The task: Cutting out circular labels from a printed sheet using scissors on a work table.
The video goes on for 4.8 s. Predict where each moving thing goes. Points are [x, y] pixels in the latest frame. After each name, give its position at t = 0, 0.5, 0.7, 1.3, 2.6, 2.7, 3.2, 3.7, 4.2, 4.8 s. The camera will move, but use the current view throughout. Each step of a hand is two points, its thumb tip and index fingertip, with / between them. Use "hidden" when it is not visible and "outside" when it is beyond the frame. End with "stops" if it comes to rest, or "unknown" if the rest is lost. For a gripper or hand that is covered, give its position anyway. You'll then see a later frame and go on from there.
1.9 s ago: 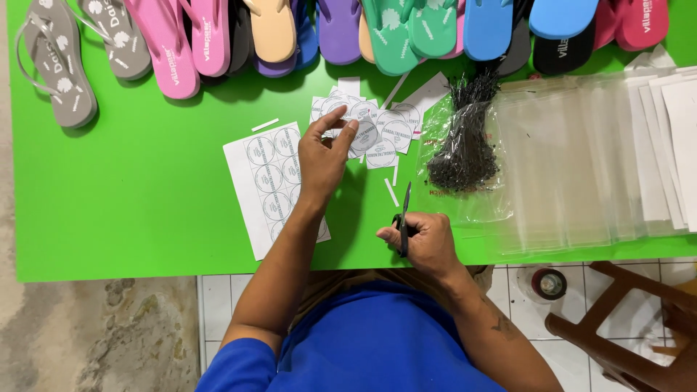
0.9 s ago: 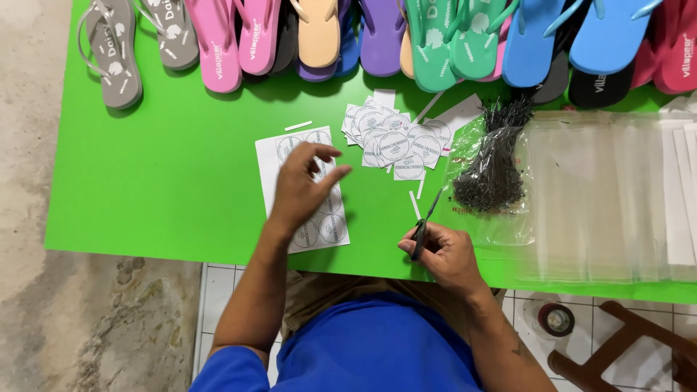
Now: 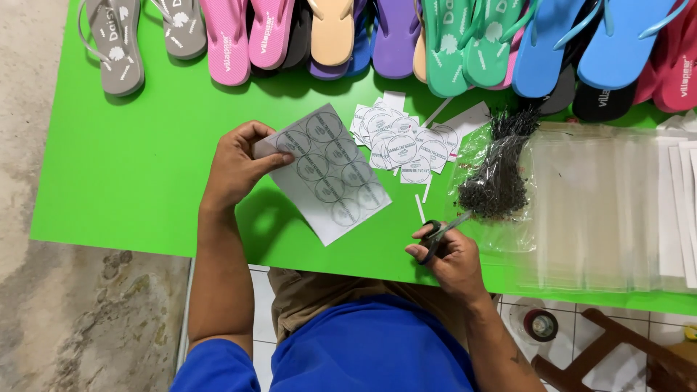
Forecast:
black-handled scissors: [440, 233] [452, 233] [456, 214] [467, 206] [485, 204] [484, 209] [411, 249] [411, 242] stops
printed sheet of circular labels: [323, 174] [365, 187] [375, 184] [375, 206] [387, 176] [380, 172] [362, 160] [366, 167] stops
left hand: [292, 160]/[279, 142] [321, 179]/[303, 166] [314, 180]/[305, 169] [378, 224]/[375, 215] [416, 212]/[419, 221] [402, 201]/[409, 218] [389, 193]/[380, 187] [394, 202]/[387, 198] [398, 199]/[393, 194] [395, 200]/[388, 192]
right hand: [410, 248]/[417, 236] [408, 236]/[436, 215] [424, 220]/[451, 211] [448, 206]/[460, 199] [473, 194]/[479, 196] [470, 213]/[453, 195] [393, 261]/[395, 269] [393, 246]/[393, 259] [392, 243]/[400, 263] [392, 242]/[394, 264]

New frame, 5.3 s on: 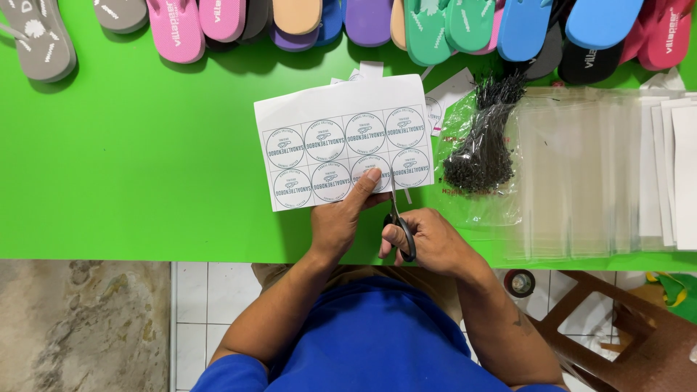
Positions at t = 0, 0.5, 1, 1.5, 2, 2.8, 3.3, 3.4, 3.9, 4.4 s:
printed sheet of circular labels: [344, 144] [343, 141] [341, 145] [353, 153] [357, 153] [354, 155] [360, 161] stops
left hand: [375, 176]/[369, 167] [376, 175]/[367, 165] [374, 181]/[366, 170] [381, 191]/[374, 185] [389, 192]/[382, 191] [386, 182]/[375, 178] [384, 189]/[373, 188] stops
right hand: [376, 225]/[382, 250] [373, 225]/[381, 253] [372, 230]/[381, 259] [379, 233]/[385, 259] [382, 231]/[388, 256] [380, 231]/[387, 258] [382, 227]/[389, 258] [382, 227]/[389, 258] [380, 228]/[388, 259] [381, 232]/[390, 264]

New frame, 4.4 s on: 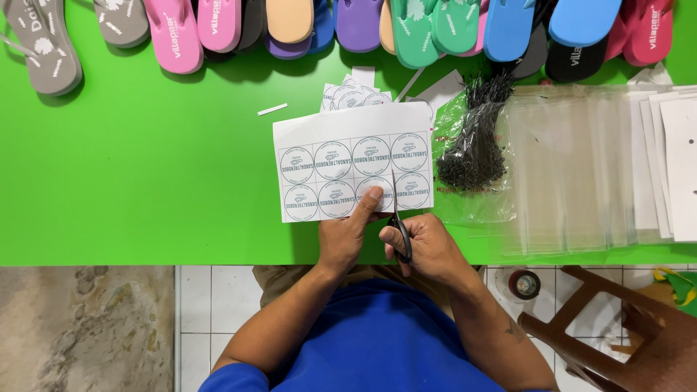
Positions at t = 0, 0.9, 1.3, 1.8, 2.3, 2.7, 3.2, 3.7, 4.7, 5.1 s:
black-handled scissors: [397, 219] [402, 218] [401, 217] [401, 216] [389, 240] [397, 229] [402, 222] [400, 218] [402, 213] [402, 210]
printed sheet of circular labels: [354, 162] [361, 166] [361, 165] [365, 165] [339, 157] [335, 159] [348, 166] [365, 175] stops
left hand: [379, 190]/[370, 187] [381, 201]/[369, 194] [382, 198]/[370, 188] [368, 187]/[355, 168] [359, 188]/[341, 168] [363, 187]/[341, 164] [358, 198]/[341, 175] [377, 203]/[360, 181] [377, 196]/[362, 181] [383, 196]/[365, 176]
right hand: [376, 230]/[386, 261] [382, 223]/[387, 254] [380, 222]/[388, 254] [379, 223]/[389, 253] [373, 254]/[387, 277] [386, 239]/[389, 270] [406, 225]/[396, 268] [377, 235]/[395, 248] [382, 217]/[392, 248] [382, 217]/[388, 246]

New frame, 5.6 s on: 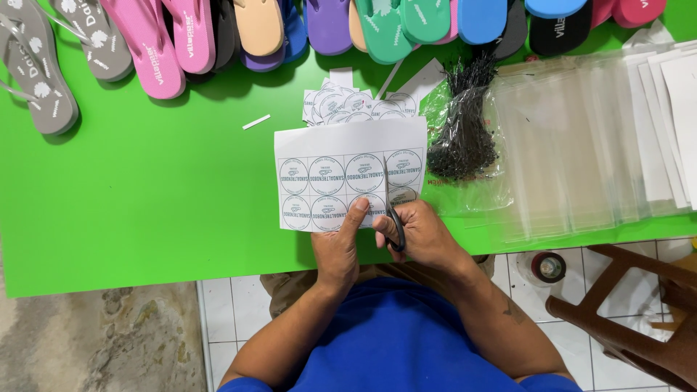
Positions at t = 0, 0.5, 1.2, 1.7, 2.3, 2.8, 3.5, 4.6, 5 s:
black-handled scissors: [390, 208] [392, 209] [392, 209] [389, 201] [387, 198] [388, 201] [367, 206] [440, 184] [437, 168]
printed sheet of circular labels: [348, 175] [350, 179] [346, 180] [341, 182] [339, 186] [332, 192] [313, 203] [223, 185] [223, 185]
paper strip with two circular labels: hidden hidden hidden hidden hidden hidden [376, 173] [363, 191] [363, 191]
left hand: [366, 198]/[346, 179] [369, 204]/[350, 185] [368, 206]/[349, 187] [366, 205]/[347, 187] [363, 205]/[343, 188] [363, 211]/[347, 194] [349, 218]/[333, 204] [327, 239]/[322, 218] [370, 222]/[345, 190]
right hand: [369, 219]/[378, 247] [370, 219]/[381, 247] [369, 217]/[380, 247] [368, 210]/[384, 240] [365, 203]/[389, 236] [366, 202]/[388, 237] [344, 202]/[370, 236] [430, 203]/[393, 187] [415, 159]/[395, 157]

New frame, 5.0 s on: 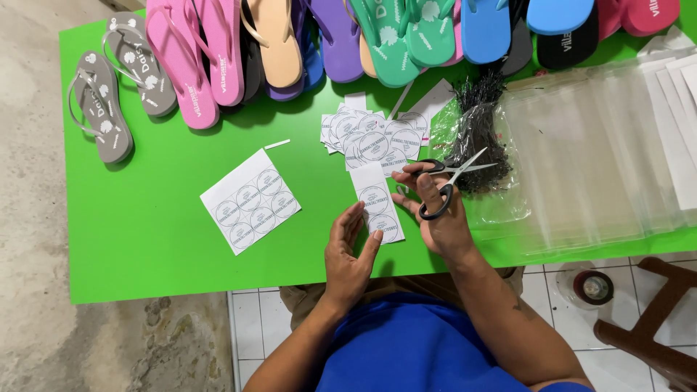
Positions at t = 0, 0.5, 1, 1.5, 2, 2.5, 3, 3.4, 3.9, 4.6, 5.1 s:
black-handled scissors: [445, 181] [414, 190] [436, 184] [442, 183] [390, 147] [384, 152] [433, 119] [444, 116] [394, 175] [391, 165] [393, 165]
paper strip with two circular labels: [377, 204] [376, 199] [387, 199] [378, 175] [258, 145] [262, 147] [360, 126] [347, 123] [344, 117] [355, 124] [351, 122]
left hand: [383, 234]/[359, 204] [368, 227]/[341, 204] [386, 218]/[384, 199] [352, 186]/[349, 174] [255, 157]/[262, 165] [266, 158]/[271, 160] [358, 122]/[354, 136] [364, 117]/[366, 129] [360, 116]/[355, 107] [374, 125]/[367, 115] [370, 124]/[365, 116]
right hand: [423, 173]/[405, 171] [383, 199]/[406, 173] [390, 184]/[422, 162] [394, 180]/[429, 163] [348, 153]/[379, 132] [348, 142]/[370, 128] [402, 123]/[429, 110] [420, 109]/[434, 98] [372, 175]/[386, 198] [369, 159]/[382, 189] [372, 159]/[385, 191]

